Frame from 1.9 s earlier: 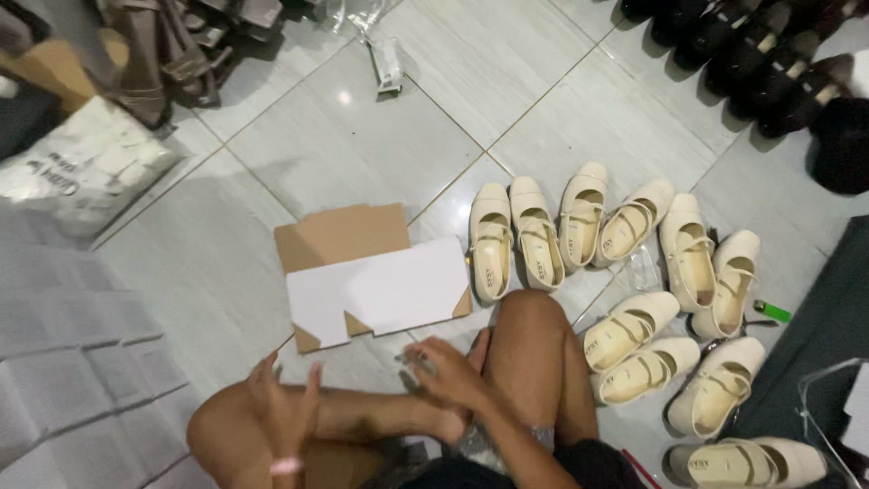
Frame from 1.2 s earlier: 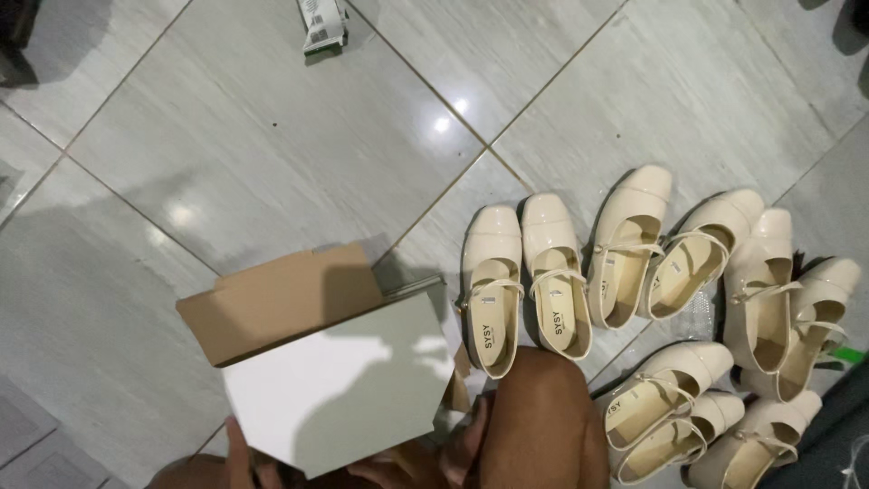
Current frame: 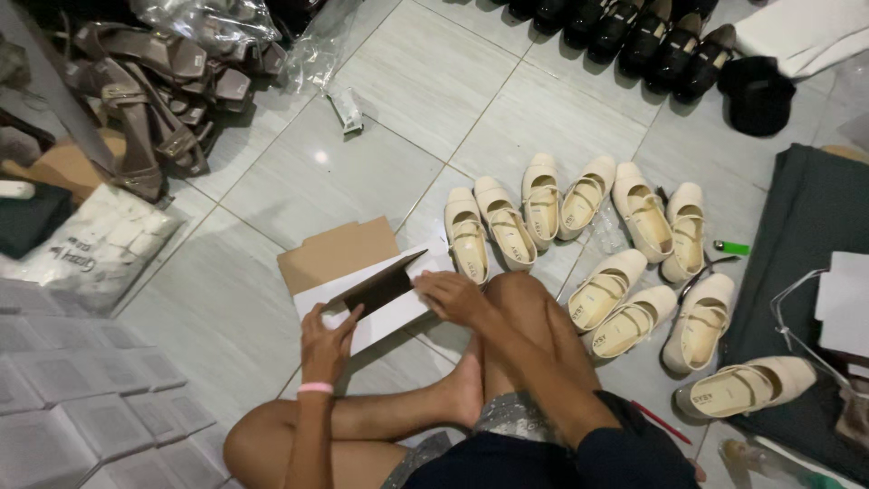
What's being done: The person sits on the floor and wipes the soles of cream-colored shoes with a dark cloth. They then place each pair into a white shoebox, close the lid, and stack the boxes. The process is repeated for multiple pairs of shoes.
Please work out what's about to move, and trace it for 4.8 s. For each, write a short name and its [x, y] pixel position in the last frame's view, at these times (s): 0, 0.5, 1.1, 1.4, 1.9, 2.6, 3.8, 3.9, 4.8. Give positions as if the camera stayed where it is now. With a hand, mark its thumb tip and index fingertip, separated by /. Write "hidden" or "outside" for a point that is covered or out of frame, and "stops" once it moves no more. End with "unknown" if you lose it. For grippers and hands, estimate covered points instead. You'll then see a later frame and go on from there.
dark cloth: [638, 424] [638, 424] [638, 424] [638, 424] [575, 459] [573, 451] [577, 476] [593, 477] outside
left hand: [351, 329]/[359, 307] [354, 321]/[326, 305] [322, 299]/[305, 295] [344, 297]/[384, 283] [566, 451]/[554, 370] [599, 465]/[634, 455] [672, 457]/[676, 439] [690, 474]/[683, 453] outside
right hand: [428, 293]/[421, 285] [425, 271]/[420, 272] [413, 274]/[424, 256] [434, 306]/[436, 298] [631, 436]/[639, 440] outside outside outside outside

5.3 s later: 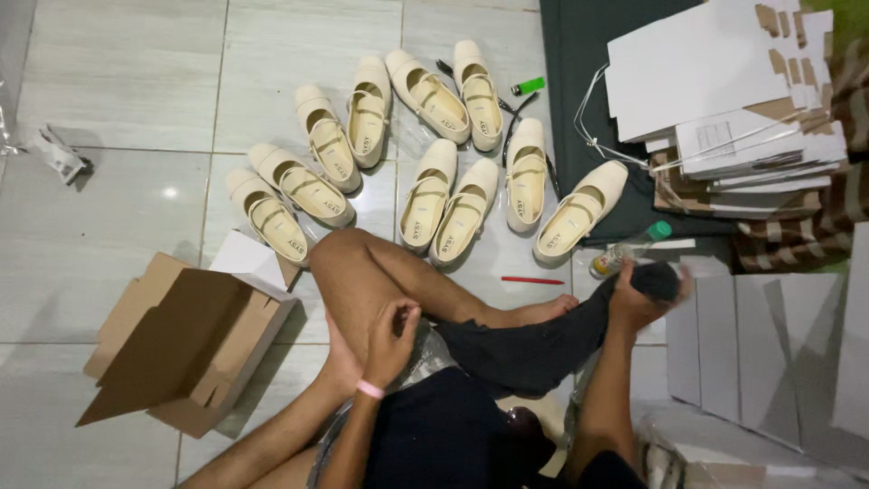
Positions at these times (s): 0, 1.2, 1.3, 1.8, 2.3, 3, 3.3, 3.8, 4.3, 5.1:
dark cloth: [550, 340] [534, 315] [516, 325] [553, 312] [552, 330] [421, 257] [511, 310] [503, 323] [545, 314] [511, 324]
clear plastic bottle with green cap: [627, 251] [604, 243] [564, 255] [594, 241] [610, 279] [610, 279] [610, 279] [610, 279] [614, 273] [627, 263]
left hand: [417, 312]/[414, 307] [400, 300]/[403, 287] [385, 288]/[401, 272] [340, 314]/[342, 305] [301, 277]/[299, 271] [314, 214]/[293, 207] [288, 247]/[287, 237] [289, 241]/[293, 235] [290, 234]/[283, 228] [290, 222]/[273, 217]
right hand: [627, 260]/[672, 267] [636, 258]/[617, 245] [595, 267]/[562, 243] [629, 236]/[659, 258] [590, 262]/[601, 265] [403, 235]/[409, 230] [542, 270]/[547, 248] [530, 277]/[528, 272] [625, 270]/[644, 269] [532, 295]/[536, 287]

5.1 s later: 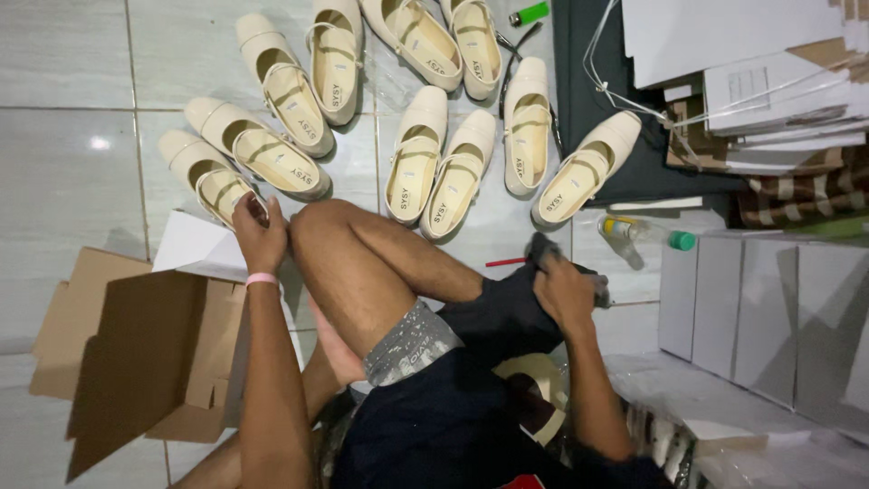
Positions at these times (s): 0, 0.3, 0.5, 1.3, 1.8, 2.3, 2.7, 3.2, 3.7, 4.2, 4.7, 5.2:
cream Mary Jane shoe: [212, 181] [212, 181] [212, 181] [241, 198] [313, 370] [358, 436] [360, 437] [398, 393] [403, 402] [405, 397] [410, 419] [413, 430]
dark cloth: [523, 306] [526, 305] [525, 314] [392, 289] [410, 325] [445, 354] [432, 367] [473, 325] [467, 338] [467, 334] [473, 345] [477, 354]
left hand: [275, 203]/[254, 197] [278, 206]/[253, 200] [285, 202]/[259, 198] [250, 210]/[243, 178] [418, 461]/[328, 324] outside/[369, 366] [448, 481]/[363, 382] [387, 402]/[417, 357] [381, 405]/[432, 366] [393, 403]/[438, 362] [357, 456]/[424, 415] [456, 416]/[429, 396]
right hand: [545, 275]/[549, 266] [526, 278]/[524, 263] [532, 279]/[527, 262] [368, 255]/[366, 241] [389, 309]/[387, 290] [418, 360]/[444, 345] [421, 375]/[438, 357] [457, 395]/[471, 381] [447, 393]/[471, 383] [446, 386]/[466, 376] [464, 409]/[475, 396] [461, 416]/[476, 400]

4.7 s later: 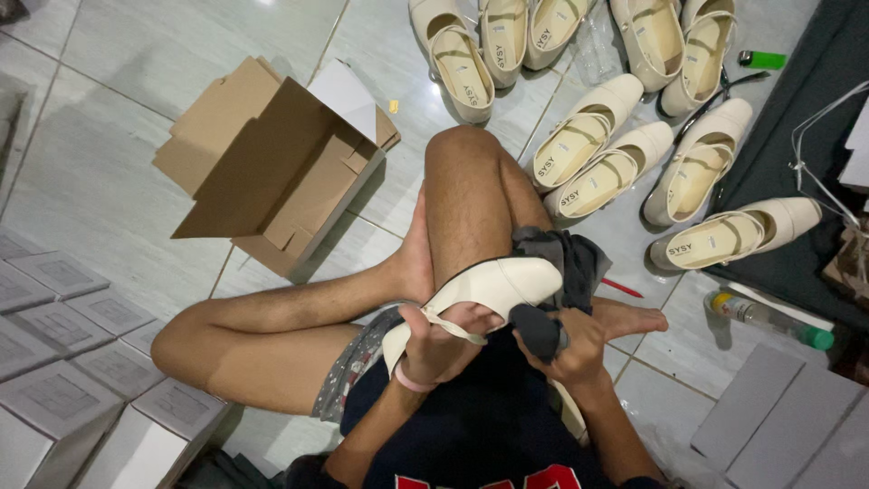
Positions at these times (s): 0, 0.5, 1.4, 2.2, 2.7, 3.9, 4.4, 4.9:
cream Mary Jane shoe: [468, 306] [463, 318] [457, 313] [425, 235] [410, 280] [242, 423] stops
cream Mary Jane shoe: [454, 58] [454, 58] [454, 58] [454, 58] [442, 19] [343, 368] [363, 381] [388, 467]
left hand: [402, 311]/[481, 311] [499, 334]/[494, 298] [395, 334]/[484, 302] [377, 234]/[436, 193] [379, 253]/[428, 248] [397, 383]/[354, 339] [397, 398]/[389, 349] [399, 466]/[410, 438]
right hand: [516, 329]/[535, 323] [513, 332]/[536, 325] [510, 309]/[547, 312] [540, 142]/[525, 118] [459, 1]/outside [398, 234]/[386, 235] [440, 221]/[417, 271] [448, 271]/[441, 344]

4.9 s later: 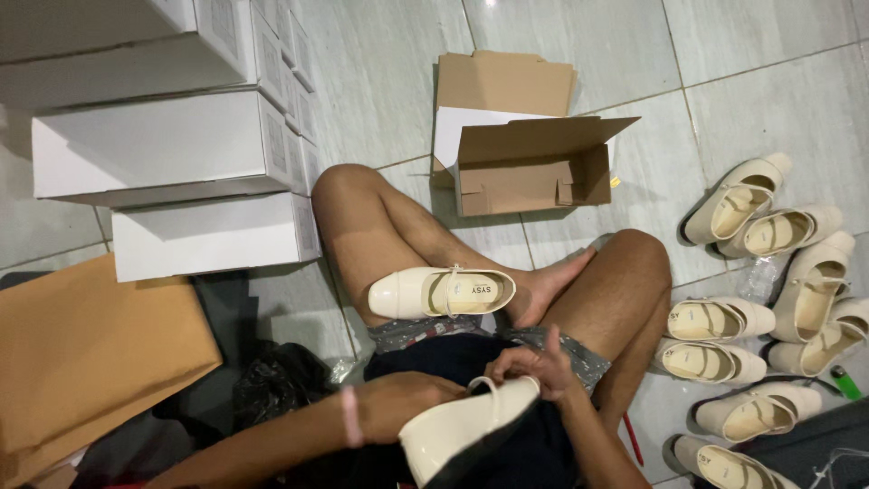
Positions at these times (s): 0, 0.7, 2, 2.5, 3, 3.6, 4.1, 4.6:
cream Mary Jane shoe: [441, 292] [441, 292] [438, 284] [441, 284] [441, 286] [506, 286] [496, 301] [507, 305]
cream Mary Jane shoe: [472, 428] [450, 329] [451, 309] [435, 318] [441, 315] [496, 317] [495, 253] [507, 254]
left hand: [451, 433]/[474, 420] [412, 346]/[396, 274] [410, 322]/[371, 278] [378, 350]/[377, 279] [381, 334]/[375, 269] [412, 338]/[384, 245] [425, 207]/[424, 253] [430, 209]/[419, 270]
right hand: [561, 328]/[501, 371] [619, 275]/[578, 264] [498, 301]/[493, 269] [494, 333]/[494, 263] [503, 319]/[502, 254] [570, 323]/[601, 225] [578, 238]/[553, 263] [591, 236]/[564, 260]

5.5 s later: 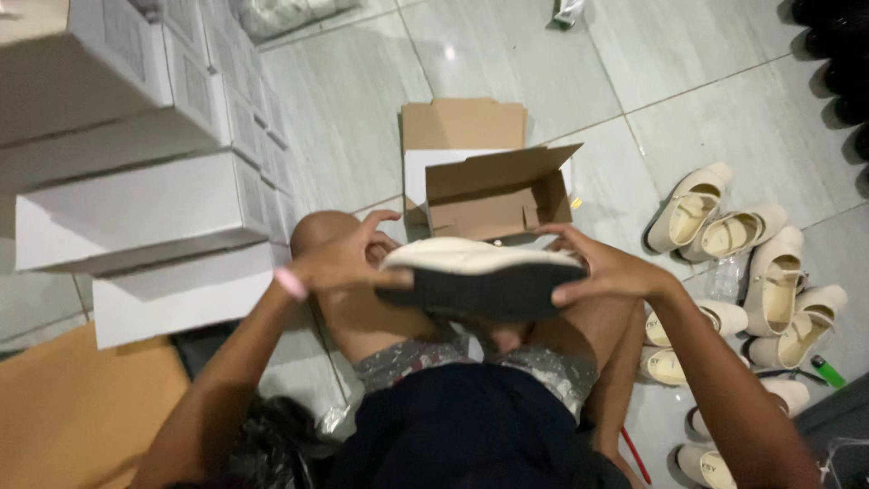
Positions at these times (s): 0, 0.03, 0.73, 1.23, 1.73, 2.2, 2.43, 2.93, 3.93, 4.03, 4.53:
white cardboard shoebox: [498, 197] [498, 197] [498, 197] [498, 197] [498, 197] [500, 182] [500, 212] [492, 162] [505, 215] stops
cream Mary Jane shoe: [475, 249] [480, 246] [518, 211] [512, 186] [500, 185] [501, 175] [504, 195] [497, 151] [509, 201] [512, 204] [502, 206]
cream Mary Jane shoe: [482, 283] [484, 288] [515, 247] [512, 213] [498, 207] [499, 197] [502, 217] [491, 172] [505, 223] [506, 225] [499, 228]
left hand: [407, 282]/[402, 223] [410, 296]/[403, 215] [448, 277]/[439, 199] [463, 240]/[451, 179] [444, 222]/[451, 174] [445, 203]/[434, 160] [449, 205]/[431, 186] [415, 142]/[407, 134] [438, 229]/[439, 195] [446, 228]/[449, 191] [450, 243]/[440, 206]
right hand: [558, 299]/[543, 237] [559, 311]/[546, 230] [580, 263]/[587, 180] [568, 222]/[561, 158] [559, 221]/[557, 166] [556, 220]/[559, 171] [553, 236]/[563, 186] [565, 184]/[586, 139] [575, 238]/[577, 199] [569, 245]/[570, 204] [549, 254]/[565, 211]

